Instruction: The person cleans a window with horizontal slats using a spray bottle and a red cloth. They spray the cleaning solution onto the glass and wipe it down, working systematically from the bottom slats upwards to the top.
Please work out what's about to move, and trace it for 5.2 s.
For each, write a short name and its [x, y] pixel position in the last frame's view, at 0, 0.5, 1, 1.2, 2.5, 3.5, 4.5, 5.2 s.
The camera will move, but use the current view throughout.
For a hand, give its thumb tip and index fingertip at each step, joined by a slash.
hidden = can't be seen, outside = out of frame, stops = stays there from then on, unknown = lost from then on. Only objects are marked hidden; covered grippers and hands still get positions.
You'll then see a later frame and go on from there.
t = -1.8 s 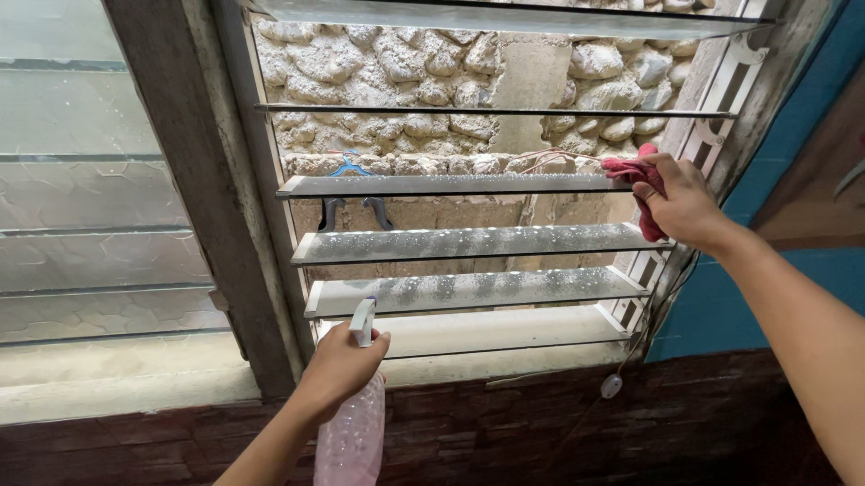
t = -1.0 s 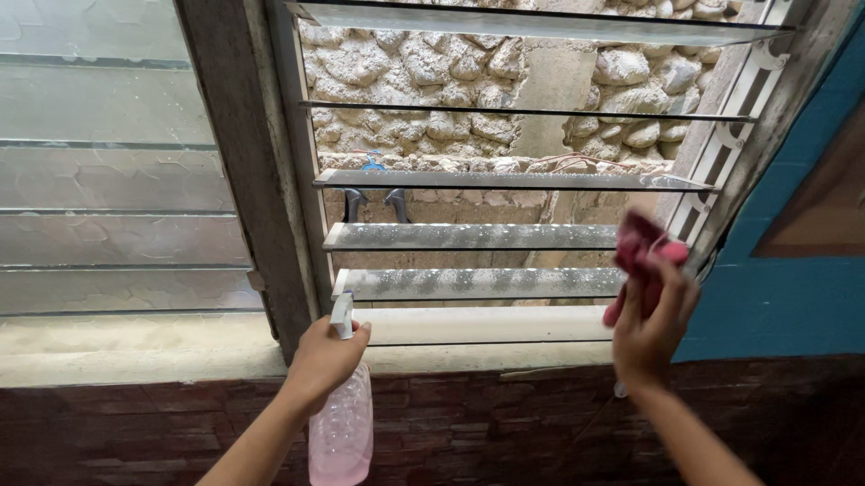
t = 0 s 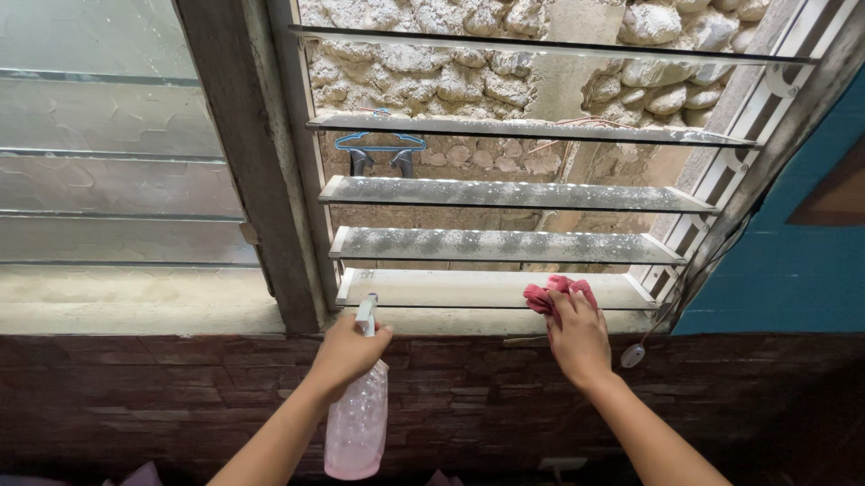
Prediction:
pink spray bottle: [357, 405] [386, 408] [431, 405] [442, 407] [537, 402] [592, 401] [457, 334] [351, 300]
red cloth: [557, 294] [556, 295] [558, 291] [563, 292] [660, 311] [675, 308] [685, 184] [621, 216]
left hand: [387, 326]/[375, 326] [418, 330]/[402, 334] [462, 329]/[444, 331] [478, 330]/[459, 332] [577, 335]/[550, 335] [635, 338]/[608, 333] [475, 249]/[454, 242] [369, 215]/[340, 189]
right hand: [546, 315]/[553, 291] [552, 318]/[555, 293] [558, 316]/[557, 291] [562, 315]/[562, 289] [659, 309]/[682, 296] [678, 310]/[701, 295] [672, 187]/[705, 168] [608, 187]/[612, 200]

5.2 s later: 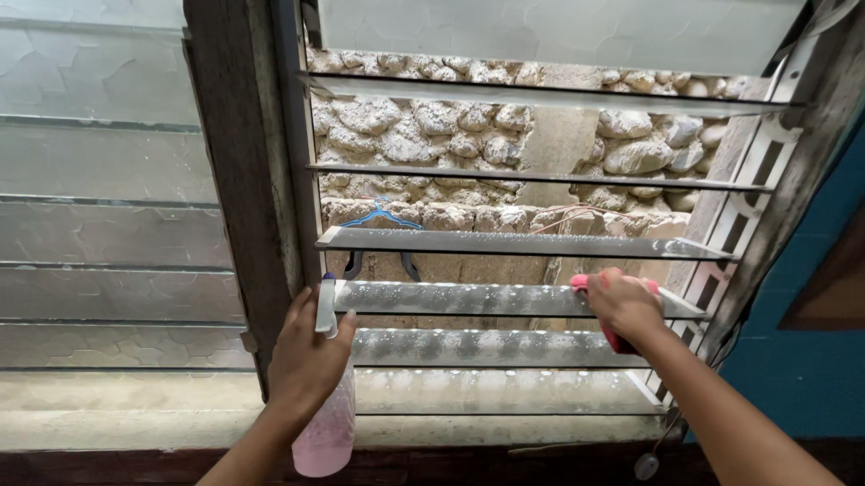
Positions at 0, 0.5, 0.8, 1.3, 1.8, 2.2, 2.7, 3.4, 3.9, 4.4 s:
pink spray bottle: [327, 412] [311, 415] [313, 416] [317, 423] [324, 427] [316, 426] [316, 425] [309, 429] [316, 413] [320, 397]
red cloth: [611, 304] [394, 282] [355, 282] [455, 288] [655, 294] [611, 283] [375, 270] [423, 284] [476, 285] [491, 267]
left hand: [351, 315]/[321, 285] [342, 323]/[316, 285] [340, 332]/[322, 289] [343, 336]/[316, 282] [352, 340]/[321, 285] [347, 338]/[318, 281] [341, 344]/[317, 279] [337, 347]/[315, 292] [341, 346]/[313, 289] [331, 359]/[316, 298]
right hand: [595, 275]/[600, 287] [388, 285]/[399, 283] [324, 289]/[325, 277] [454, 289]/[445, 278] [654, 293]/[645, 267] [601, 277]/[587, 273] [349, 277]/[341, 270] [395, 280]/[408, 280] [445, 266]/[467, 262] [480, 219]/[487, 233]

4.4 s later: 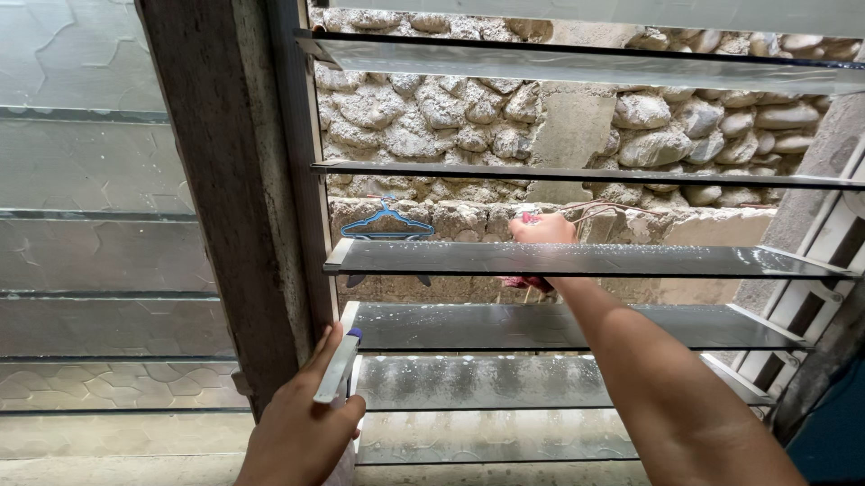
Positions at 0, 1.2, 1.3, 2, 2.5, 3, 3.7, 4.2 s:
pink spray bottle: [343, 452] [382, 457] [394, 454] [404, 430] [409, 431] [411, 429] [414, 431] [410, 437]
red cloth: [530, 278] [525, 231] [517, 232] [533, 243] [526, 235] [554, 226] [563, 240] [564, 230]
left hand: [356, 405]/[333, 325] [414, 361]/[403, 353] [436, 339]/[424, 329] [456, 324]/[447, 324] stops
right hand: [517, 222]/[523, 238] [518, 235]/[514, 229] [506, 236]/[503, 236] [517, 233]/[521, 241] [538, 217]/[521, 224] [562, 210]/[556, 214] [567, 227]/[566, 237] [558, 207]/[562, 219]

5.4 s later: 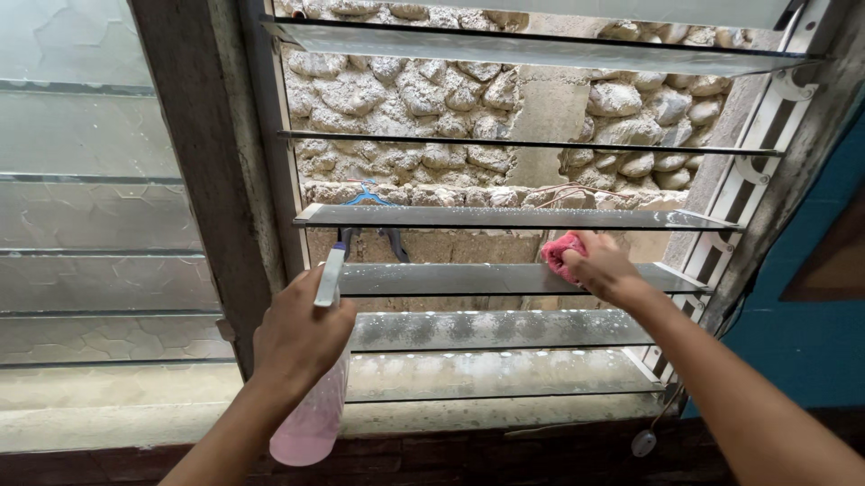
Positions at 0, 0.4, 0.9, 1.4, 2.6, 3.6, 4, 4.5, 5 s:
pink spray bottle: [314, 398] [280, 421] [303, 412] [304, 416] [333, 454] [323, 455] [325, 448] [327, 449] [315, 454]
red cloth: [562, 254] [389, 253] [341, 268] [644, 266] [642, 309] [432, 315] [630, 304] [588, 304] [342, 310]
left hand: [341, 302]/[331, 297] [304, 318]/[297, 306] [318, 329]/[311, 282] [322, 336]/[312, 283] [347, 385]/[319, 328] [335, 396]/[318, 334] [335, 399]/[318, 337] [336, 401]/[323, 331] [334, 405]/[325, 347]
right hand: [561, 259]/[571, 240] [375, 259]/[391, 236] [327, 284]/[343, 260] [632, 283]/[640, 264] [622, 312]/[647, 287] [412, 334]/[417, 329] [616, 308]/[626, 311] [578, 300]/[592, 305] [334, 313]/[347, 312]

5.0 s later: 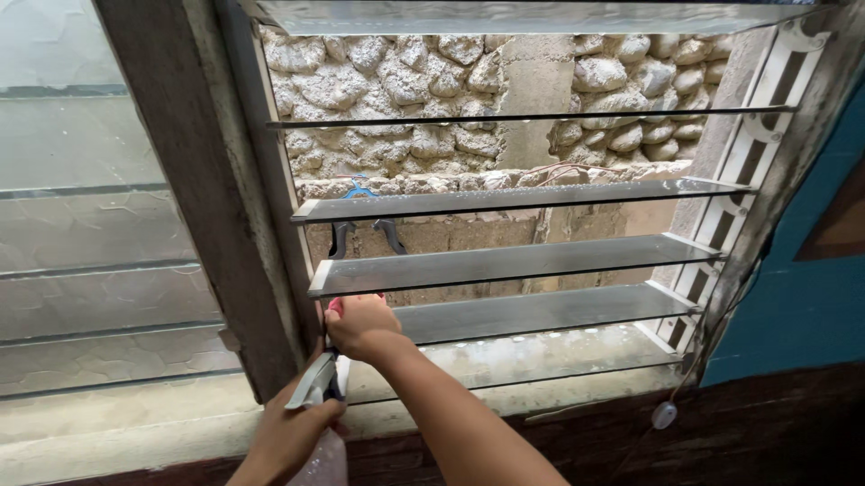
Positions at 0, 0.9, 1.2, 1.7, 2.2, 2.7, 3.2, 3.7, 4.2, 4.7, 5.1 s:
pink spray bottle: [322, 452] [325, 467] [345, 471] [353, 481] outside [347, 480] [347, 472] [354, 467] [341, 465] [317, 471] [324, 469]
red cloth: [338, 306] [483, 307] [633, 332] [630, 341] [573, 330] [376, 350] [498, 336] [631, 330] [562, 332] [339, 358] [347, 367]
left hand: [337, 403]/[324, 345] [333, 415]/[299, 354] [356, 413]/[322, 357] [355, 432]/[323, 371] [348, 438]/[316, 382] [349, 439]/[321, 379] [344, 448]/[319, 405] [349, 429]/[325, 388] [338, 420]/[327, 386] [326, 422]/[326, 424] [331, 424]/[329, 421]
right hand: [330, 310]/[344, 308] [480, 340]/[473, 300] [617, 354]/[636, 324] [615, 330]/[658, 316] [557, 335]/[572, 321] [353, 377]/[360, 345] [500, 346]/[495, 333] [629, 339]/[632, 318] [559, 333]/[569, 329] [336, 368]/[343, 336] [343, 393]/[348, 354]

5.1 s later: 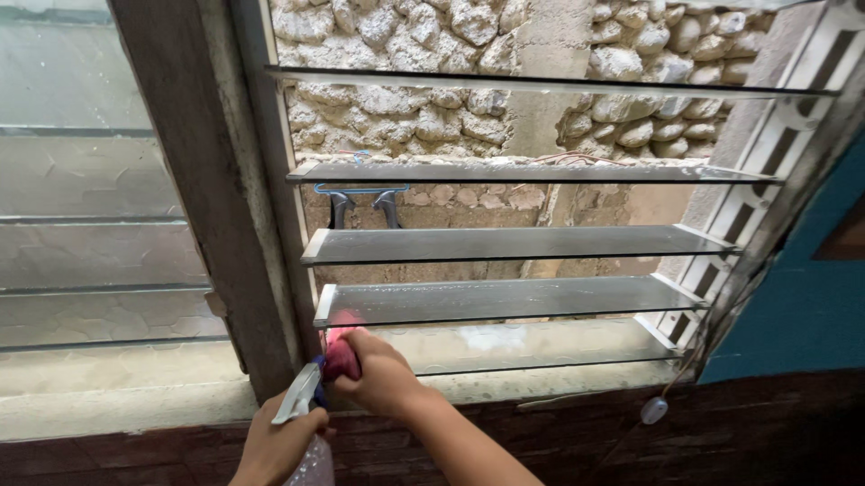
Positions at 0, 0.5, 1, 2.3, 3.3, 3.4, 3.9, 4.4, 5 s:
pink spray bottle: [312, 456] [356, 456] [511, 456] outside [629, 470] [622, 467] [528, 421] [471, 381] [380, 333]
red cloth: [341, 354] [477, 409] [693, 450] [681, 412] [763, 374] [777, 381] [702, 355] [692, 188] [460, 182]
louvered glass window slats: [520, 243] [520, 243] [520, 243] [520, 243] [511, 233] [503, 221] stops
left hand: [321, 411]/[320, 408] [360, 422]/[350, 382] [521, 404]/[514, 392] [679, 426]/[663, 415] [646, 392]/[627, 363] [639, 386]/[625, 367] [538, 348]/[522, 305] [477, 322]/[464, 273] [392, 301]/[376, 247]
right hand: [335, 380]/[342, 341] [493, 373]/[473, 361] [707, 379]/[670, 383] [696, 362]/[687, 377] [797, 313]/[738, 303] [811, 321]/[769, 316] [760, 306]/[724, 302] [638, 199]/[697, 156] [392, 224]/[405, 161]

